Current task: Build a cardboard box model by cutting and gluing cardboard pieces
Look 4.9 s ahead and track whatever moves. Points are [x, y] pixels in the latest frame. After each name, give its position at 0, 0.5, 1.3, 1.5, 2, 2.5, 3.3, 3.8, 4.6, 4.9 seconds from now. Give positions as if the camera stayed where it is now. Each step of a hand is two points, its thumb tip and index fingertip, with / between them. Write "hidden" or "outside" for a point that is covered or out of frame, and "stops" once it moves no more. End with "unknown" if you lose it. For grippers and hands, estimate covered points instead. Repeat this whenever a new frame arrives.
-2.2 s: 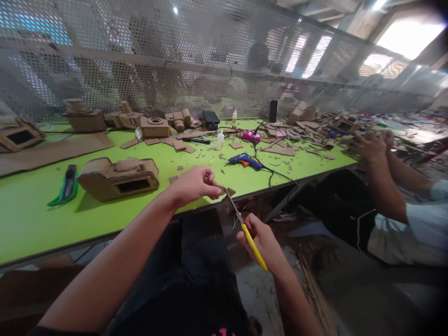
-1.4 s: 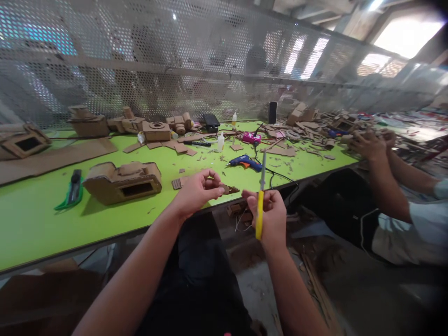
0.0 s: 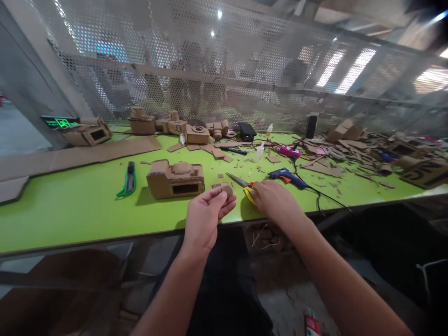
yellow and red handled scissors: [249, 189] [255, 195] [264, 192] [290, 219] [290, 243] [282, 244] [287, 245] [285, 246] [293, 244] [287, 248]
small cardboard piece: [226, 191] [216, 194] [231, 189] [245, 188] [258, 196] [253, 198] stops
left hand: [230, 192]/[226, 190] [223, 193]/[218, 191] [238, 186]/[231, 185] [250, 189]/[241, 184] [265, 196]/[253, 189] [259, 197]/[249, 191] stops
right hand: [254, 197]/[254, 199] [233, 245]/[233, 239] [268, 206]/[273, 203] [272, 232]/[283, 222] [274, 256]/[277, 243] [263, 256]/[274, 245] [280, 256]/[273, 248] [267, 256]/[278, 248] [270, 254]/[287, 247] [267, 253]/[284, 249]

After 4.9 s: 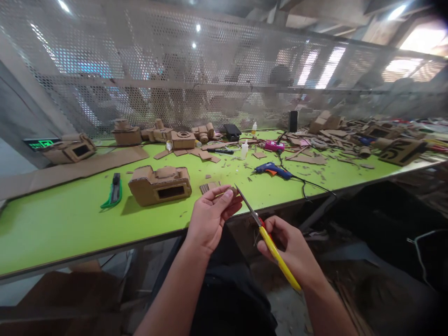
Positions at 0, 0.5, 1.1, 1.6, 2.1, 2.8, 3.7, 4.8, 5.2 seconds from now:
small cardboard piece: [232, 192] [232, 193] [233, 193] [234, 194] [234, 196] [233, 197] [227, 198] [226, 201] [223, 201]
left hand: [237, 191]/[230, 188] [234, 193]/[227, 190] [235, 193]/[229, 190] [237, 194]/[232, 188] [236, 197]/[232, 190] [235, 198]/[230, 192] [231, 195]/[226, 191] [231, 200]/[224, 197] [226, 199]/[217, 191]
right hand: [252, 243]/[269, 237] [249, 248]/[273, 242] [249, 245]/[271, 242] [253, 244]/[275, 241] [253, 247]/[278, 243] [251, 247]/[277, 244] [259, 238]/[279, 239] [249, 253]/[273, 249] [252, 237]/[275, 241]

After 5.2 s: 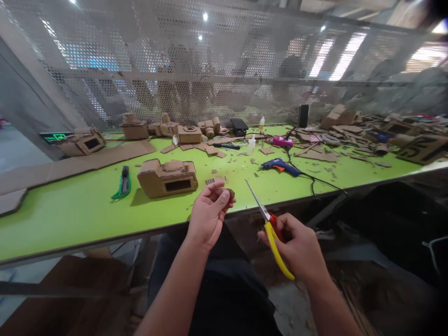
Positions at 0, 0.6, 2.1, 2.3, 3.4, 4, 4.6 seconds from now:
yellow and red handled scissors: [270, 223] [235, 188] [243, 186] [263, 208] [253, 232] [255, 230] [257, 223]
small cardboard piece: [230, 195] [218, 187] [218, 191] [217, 191] [221, 197] [222, 197] [224, 193]
left hand: [233, 193]/[223, 185] [222, 187]/[211, 179] [221, 191]/[216, 187] [221, 190]/[217, 187] [225, 197]/[218, 193] [227, 198]/[220, 193] [228, 194]/[221, 185]
right hand: [258, 232]/[281, 238] [241, 189]/[240, 191] [253, 198]/[252, 191] [256, 230]/[270, 221] [253, 250]/[268, 249] [253, 245]/[272, 248] [250, 240]/[269, 240]

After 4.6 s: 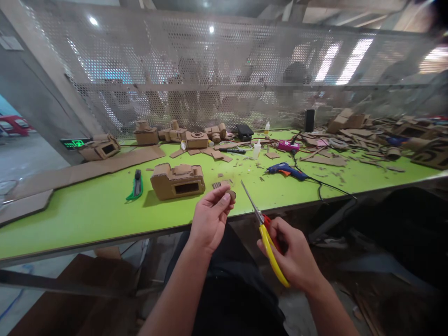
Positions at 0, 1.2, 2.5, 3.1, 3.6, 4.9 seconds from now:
yellow and red handled scissors: [263, 226] [255, 237] [260, 224] [255, 229] [255, 232] [263, 230]
left hand: [235, 196]/[228, 187] [228, 200]/[224, 192] [235, 200]/[224, 192] [231, 199]/[223, 191] [229, 198]/[220, 190] [227, 198]/[218, 187]
right hand: [257, 242]/[275, 242] [253, 255]/[272, 255] [251, 242]/[270, 242] [253, 248]/[269, 249] [251, 251]/[269, 250] [256, 246]/[277, 247]

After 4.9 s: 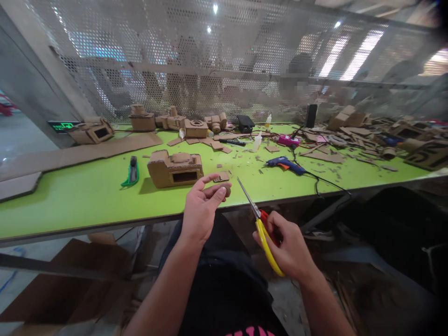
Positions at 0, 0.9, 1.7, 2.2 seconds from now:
right hand: [253, 235]/[273, 237] [256, 226]/[255, 199] [258, 233]/[257, 203] [257, 235]/[256, 204]

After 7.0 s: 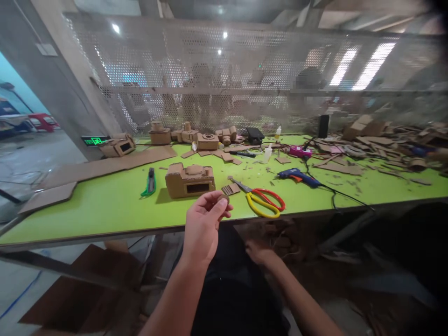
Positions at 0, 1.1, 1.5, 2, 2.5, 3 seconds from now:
yellow and red handled scissors: [256, 197] [256, 197] [253, 195] [271, 219] [271, 230] [272, 233]
small cardboard piece: [225, 200] [246, 211] [236, 205] [225, 197] [230, 202] [229, 202]
left hand: [228, 199]/[223, 194] [251, 210]/[247, 201] [240, 203]/[235, 199] [226, 195]/[220, 193] [233, 201]/[225, 197] [232, 203]/[225, 199]
right hand: [239, 246]/[242, 250] [247, 210]/[247, 219] [262, 201]/[261, 198] [273, 231]/[276, 220] [274, 245]/[279, 236] [275, 249]/[281, 240]

